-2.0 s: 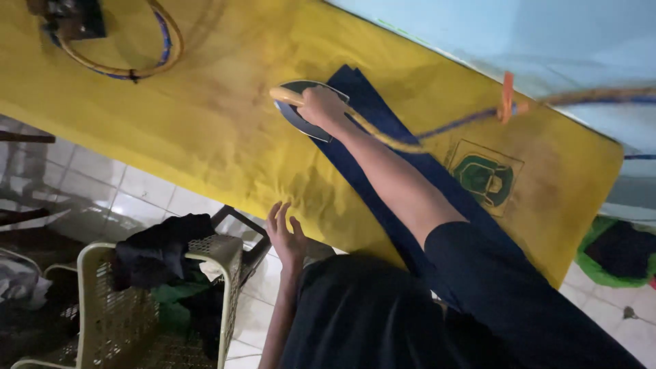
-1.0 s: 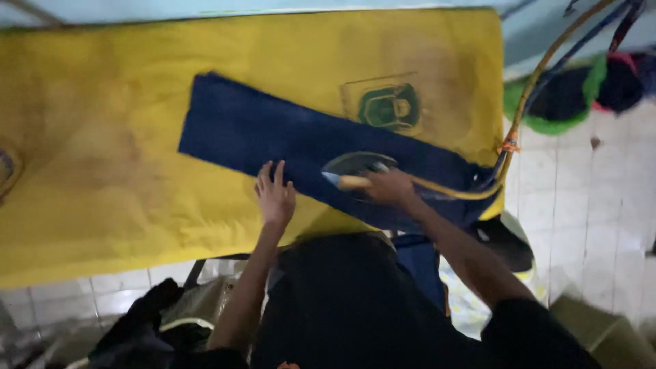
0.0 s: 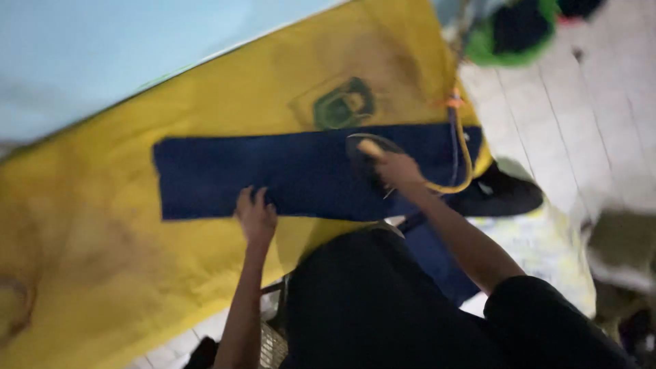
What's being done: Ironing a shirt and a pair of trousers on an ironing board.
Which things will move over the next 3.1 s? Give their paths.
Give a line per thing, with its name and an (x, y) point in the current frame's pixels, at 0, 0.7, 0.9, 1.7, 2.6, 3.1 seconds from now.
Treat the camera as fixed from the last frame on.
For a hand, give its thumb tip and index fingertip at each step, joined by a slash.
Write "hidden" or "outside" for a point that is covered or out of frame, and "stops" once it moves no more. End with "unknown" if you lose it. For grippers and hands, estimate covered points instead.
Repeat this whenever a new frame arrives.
steam iron with wooden handle: (374, 162) (415, 76) (415, 76) (415, 76) (413, 85) (355, 137)
navy blue trousers: (318, 174) (318, 174) (351, 187) (383, 189) (345, 202) (325, 207)
left hand: (269, 207)/(264, 189) (252, 161)/(252, 138) (243, 165)/(241, 146) (220, 260)/(219, 250) (232, 264)/(205, 271) (214, 277)/(201, 285)
right hand: (376, 171)/(382, 170) (414, 104)/(404, 94) (454, 166)/(450, 142) (541, 166)/(532, 159) (432, 95)/(444, 72) (344, 129)/(352, 112)

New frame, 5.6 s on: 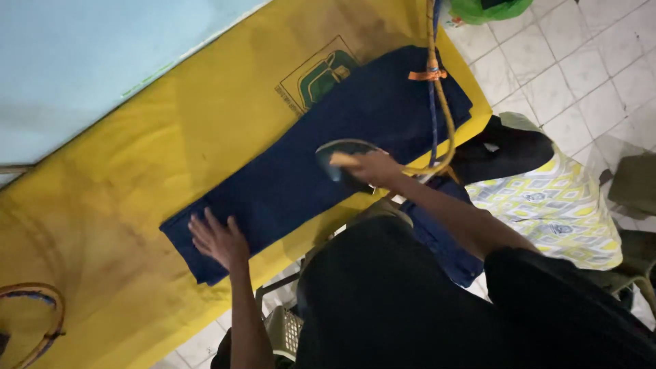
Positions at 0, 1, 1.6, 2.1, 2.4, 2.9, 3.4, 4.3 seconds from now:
steam iron with wooden handle: (348, 164) (182, 212) (371, 120) (184, 207) (190, 207) (393, 90) (362, 27) (362, 27)
navy blue trousers: (318, 169) (318, 169) (318, 169) (318, 169) (318, 169) (311, 173) (333, 165) (366, 143)
left hand: (224, 222)/(201, 216) (224, 261)/(200, 266) (212, 235)/(202, 244) (201, 245)/(194, 255) (201, 245)/(194, 246) (211, 252)/(201, 252) (204, 248)/(194, 251) (322, 191)/(316, 192)
right hand: (348, 167)/(350, 160) (192, 220)/(197, 208) (384, 125)/(384, 113) (187, 208)/(193, 197) (174, 210)/(181, 203) (399, 77)/(408, 85) (328, 58)/(324, 57) (427, 121)/(430, 113)

